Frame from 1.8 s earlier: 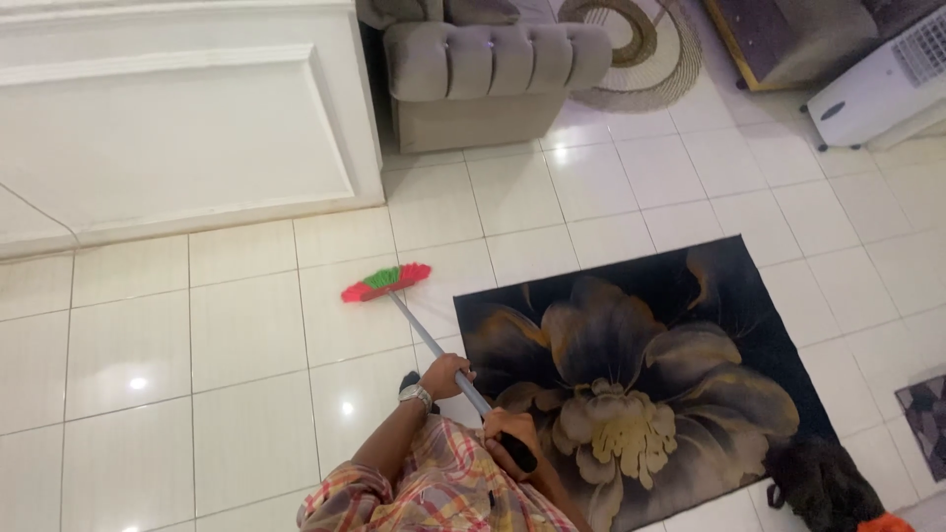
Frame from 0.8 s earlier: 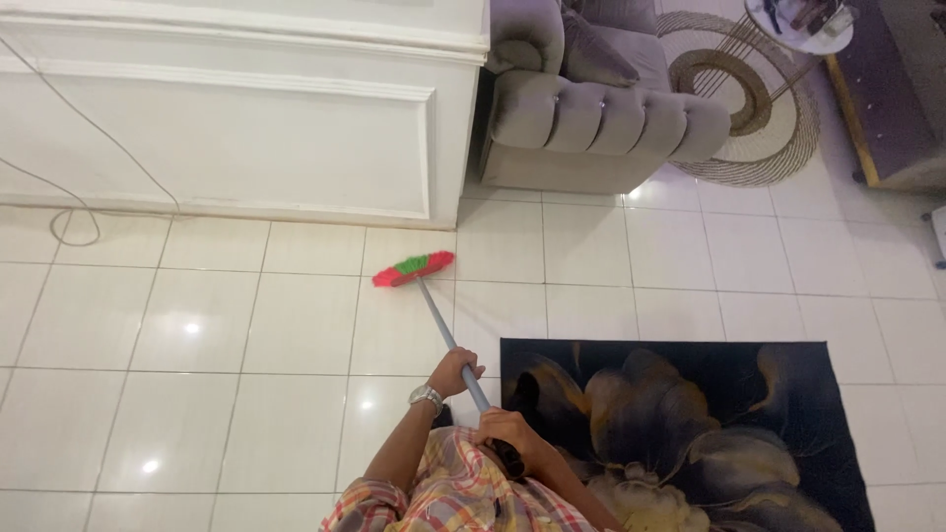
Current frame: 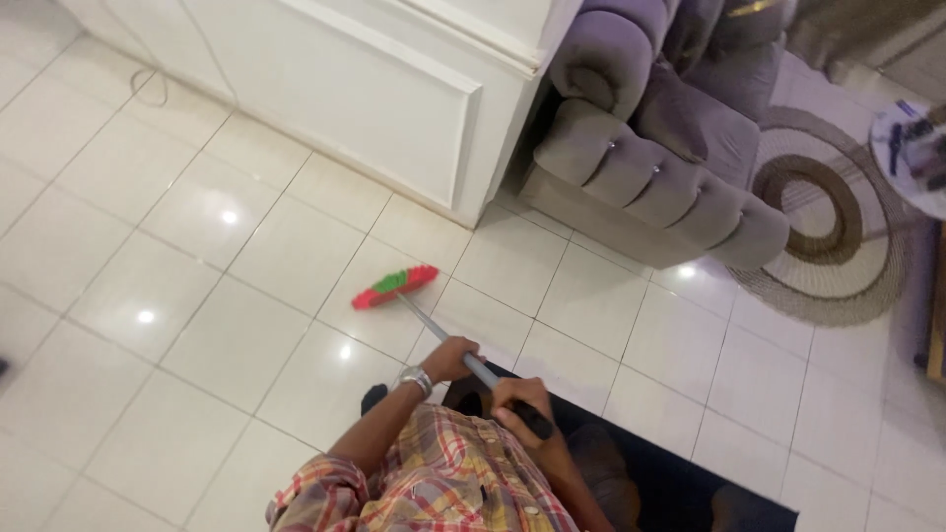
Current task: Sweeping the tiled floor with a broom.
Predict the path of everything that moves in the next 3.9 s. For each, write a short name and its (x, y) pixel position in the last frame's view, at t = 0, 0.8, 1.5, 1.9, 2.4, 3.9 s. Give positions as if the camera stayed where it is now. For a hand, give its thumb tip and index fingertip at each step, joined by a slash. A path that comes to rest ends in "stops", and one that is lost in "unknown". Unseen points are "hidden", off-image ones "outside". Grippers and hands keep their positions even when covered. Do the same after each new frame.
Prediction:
red and green broom with gray handle: (439, 331) (418, 330) (346, 280) (283, 265) (267, 208) (139, 118)
left hand: (485, 359)/(470, 361) (467, 353)/(452, 358) (414, 299)/(400, 305) (360, 292)/(344, 300) (345, 236)/(333, 245) (233, 155)/(218, 165)
right hand: (500, 412)/(500, 411) (484, 411)/(488, 410) (391, 327)/(398, 329) (314, 339)/(319, 336) (317, 249)/(320, 248) (166, 130)/(173, 127)

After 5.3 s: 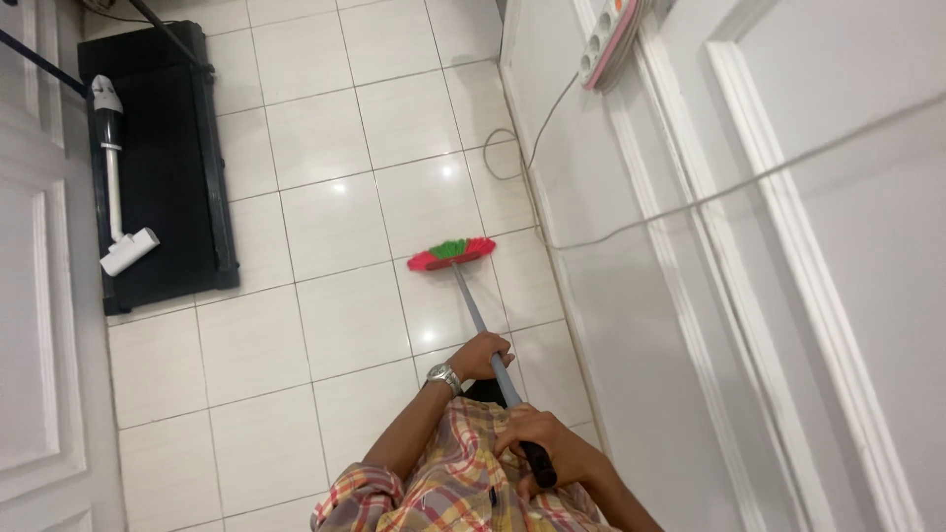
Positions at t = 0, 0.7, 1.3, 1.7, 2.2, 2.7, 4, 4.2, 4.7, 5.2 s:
red and green broom with gray handle: (477, 319) (447, 208) (415, 127) (419, 66) (426, 5) outside outside outside outside outside
left hand: (512, 359)/(492, 360) (490, 262)/(473, 259) (459, 204)/(445, 198) (460, 142)/(448, 139) (469, 80)/(455, 79) (451, 24)/(437, 24) outside outside outside outside
right hand: (519, 508)/(497, 457) (467, 296)/(471, 298) (420, 193)/(428, 201) (431, 111)/(433, 113) (449, 38)/(454, 36) outside outside outside outside outside

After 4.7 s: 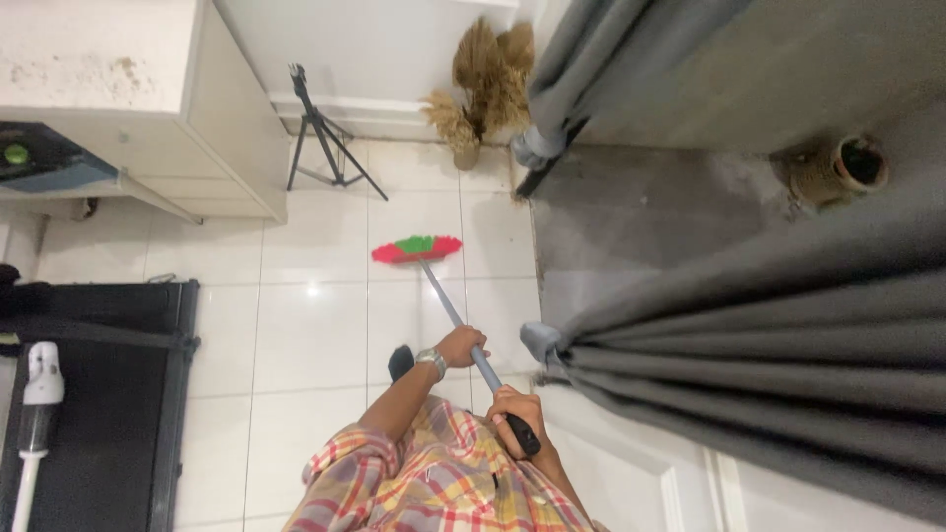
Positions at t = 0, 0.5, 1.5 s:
red and green broom with gray handle: (451, 310) (409, 255) (379, 153)
left hand: (490, 354)/(475, 351) (470, 283)/(452, 286) (433, 176)/(420, 186)
right hand: (496, 417)/(493, 415) (476, 302)/(476, 299) (463, 130)/(460, 135)

